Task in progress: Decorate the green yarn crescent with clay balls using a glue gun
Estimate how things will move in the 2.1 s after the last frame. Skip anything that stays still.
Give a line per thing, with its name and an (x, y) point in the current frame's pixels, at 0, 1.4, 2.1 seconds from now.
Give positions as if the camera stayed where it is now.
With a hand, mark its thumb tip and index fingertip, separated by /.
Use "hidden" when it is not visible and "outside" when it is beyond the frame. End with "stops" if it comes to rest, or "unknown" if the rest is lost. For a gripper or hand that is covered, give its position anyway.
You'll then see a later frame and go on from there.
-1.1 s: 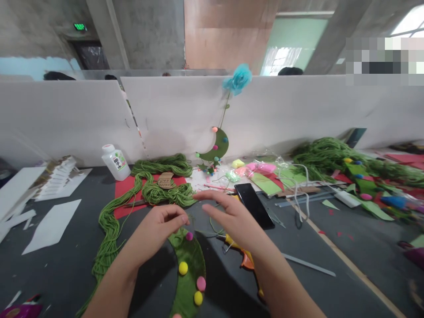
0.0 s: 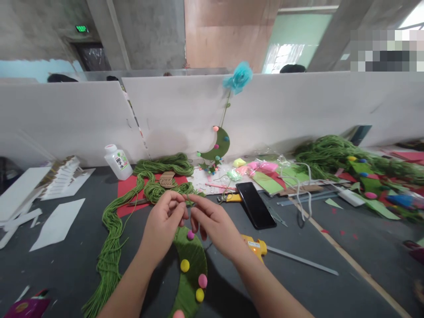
green yarn strand: (185, 201) (193, 204) (195, 206)
left hand: (186, 203)/(184, 204) (191, 204)/(190, 207) (187, 208)/(186, 217)
right hand: (192, 209)/(181, 198) (201, 209)/(192, 209) (207, 204)/(202, 210)

